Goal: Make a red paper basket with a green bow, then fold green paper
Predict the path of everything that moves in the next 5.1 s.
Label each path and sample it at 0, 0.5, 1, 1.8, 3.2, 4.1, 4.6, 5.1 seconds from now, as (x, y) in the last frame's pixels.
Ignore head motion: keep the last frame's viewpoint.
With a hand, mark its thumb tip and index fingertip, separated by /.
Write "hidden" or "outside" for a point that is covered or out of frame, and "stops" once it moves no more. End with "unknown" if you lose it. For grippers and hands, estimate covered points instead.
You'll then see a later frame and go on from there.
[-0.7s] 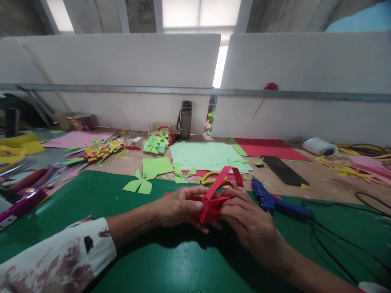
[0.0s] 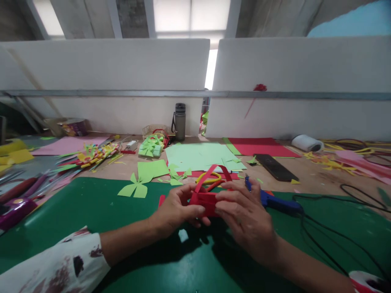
red paper basket: (205, 203) (209, 197) (210, 205) (205, 198) (207, 208) (208, 214) (208, 217) (209, 217)
left hand: (210, 211)/(207, 192) (188, 182)/(195, 187) (193, 187)/(199, 192) (197, 186)/(195, 185) (213, 217)/(214, 188) (219, 223)/(214, 201) (217, 223)/(215, 204) (217, 220)/(215, 204)
right hand: (222, 206)/(217, 211) (243, 203)/(227, 190) (236, 237)/(219, 191) (223, 205)/(225, 206) (218, 223)/(223, 217) (214, 225)/(215, 218) (213, 229)/(212, 219) (215, 221)/(213, 221)

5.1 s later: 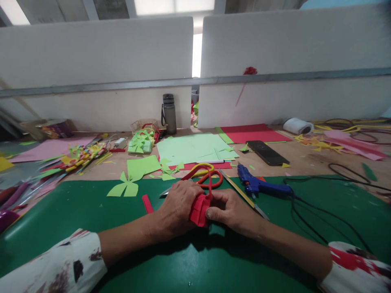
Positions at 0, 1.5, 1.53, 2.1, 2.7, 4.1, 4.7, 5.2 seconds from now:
red paper basket: (199, 210) (198, 209) (198, 209) (198, 211) (198, 210) (194, 201) (198, 207) (189, 206)
left hand: (208, 212)/(205, 196) (208, 210)/(203, 195) (209, 211)/(203, 195) (207, 211)/(204, 197) (208, 211)/(204, 196) (196, 198)/(196, 184) (193, 201)/(198, 183) (173, 208)/(185, 194)
right hand: (203, 214)/(203, 213) (201, 224)/(200, 216) (200, 224)/(200, 215) (204, 227)/(197, 218) (202, 205)/(205, 218) (208, 190)/(206, 196) (204, 202)/(201, 197) (205, 201)/(199, 193)

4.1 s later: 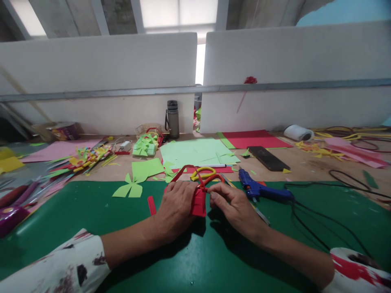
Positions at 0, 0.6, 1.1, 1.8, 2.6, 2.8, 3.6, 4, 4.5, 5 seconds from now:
red paper basket: (197, 202) (200, 207) (192, 207) (188, 208) (182, 209) (180, 208) (176, 198) (176, 198) (161, 188) (161, 190)
green paper bow cutout: (129, 186) (129, 186) (129, 186) (129, 186) (129, 186) (129, 186) (131, 188) (135, 186) (76, 141) (203, 241)
blue hot glue gun: (258, 189) (258, 189) (258, 189) (258, 189) (258, 189) (258, 189) (258, 189) (258, 189) (258, 189) (249, 183)
small red paper strip: (152, 206) (152, 206) (152, 206) (152, 206) (152, 206) (152, 206) (135, 192) (137, 193) (125, 193) (125, 193)
left hand: (199, 200)/(199, 186) (196, 202)/(201, 185) (177, 208)/(188, 195) (183, 224)/(184, 202) (165, 222)/(159, 222) (141, 179)/(143, 182) (137, 177)/(138, 173) (140, 175)/(140, 171) (75, 143)/(76, 141) (204, 221)/(203, 223)
right hand: (211, 191)/(208, 198) (206, 204)/(203, 198) (208, 203)/(201, 195) (200, 205)/(198, 203) (205, 216)/(200, 200) (201, 224)/(198, 201) (197, 202)/(190, 191) (195, 203)/(187, 191) (175, 195)/(168, 181) (241, 187)/(236, 177)

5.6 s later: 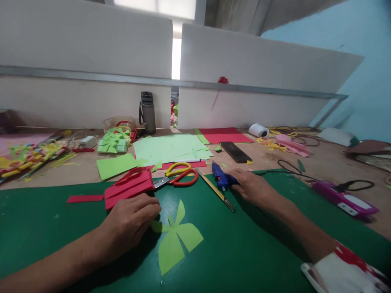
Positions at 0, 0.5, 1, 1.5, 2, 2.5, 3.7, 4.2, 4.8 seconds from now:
green paper bow cutout: (175, 234) (174, 226) (171, 221) (163, 219) (157, 219) stops
blue hot glue gun: (222, 178) (227, 174) (230, 172) (220, 196) (212, 214) (207, 213) hidden (201, 220) (197, 237)
left hand: (153, 213)/(162, 215) (167, 272)/(170, 268) (155, 255)/(152, 262) (151, 251)/(150, 259) (150, 253)/(152, 255) stops
right hand: (235, 182)/(226, 174) (234, 179)/(227, 169) (224, 188)/(221, 189) (221, 220)/(229, 234) (215, 236)/(216, 235) (212, 235)/(211, 230) unknown

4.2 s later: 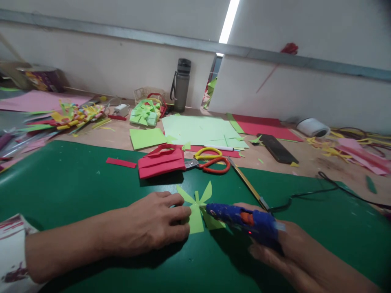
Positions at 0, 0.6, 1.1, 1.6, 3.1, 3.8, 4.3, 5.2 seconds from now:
green paper bow cutout: (198, 208) (198, 207) (198, 207) (201, 209) (203, 214) stops
blue hot glue gun: (249, 222) (244, 240) (228, 254) hidden (258, 166) stops
left hand: (182, 234)/(184, 236) (182, 233)/(185, 235) (181, 233)/(185, 234) (182, 237)/(185, 237) (182, 229)/(181, 234) (183, 229)/(180, 233) (181, 229)/(178, 234) (181, 222)/(184, 230)
right hand: (252, 240)/(234, 216) (259, 242)/(233, 214) (260, 250)/(224, 229) unknown

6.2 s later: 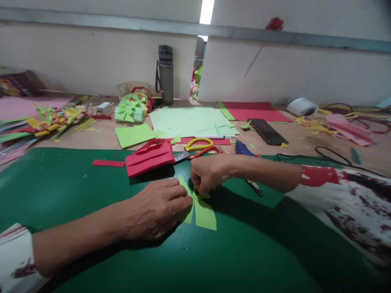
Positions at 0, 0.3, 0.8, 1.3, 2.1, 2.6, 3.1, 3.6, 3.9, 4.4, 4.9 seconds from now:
left hand: (182, 212)/(194, 208) (184, 211)/(194, 209) (184, 204)/(199, 202) (187, 202)/(198, 202) (185, 201)/(199, 201) (186, 201)/(198, 203) (185, 201)/(198, 203) (184, 202)/(198, 204) (186, 200)/(199, 200) (183, 214)/(189, 216) (184, 217)/(190, 217)
right hand: (205, 197)/(204, 196) (206, 198)/(205, 197) (206, 198)/(204, 197) (204, 196)/(203, 194) (233, 228)/(212, 210) (219, 205)/(204, 200) (216, 207)/(207, 205) (208, 206)/(215, 212) (210, 205)/(216, 209) (211, 202)/(220, 207) (208, 203)/(214, 209)

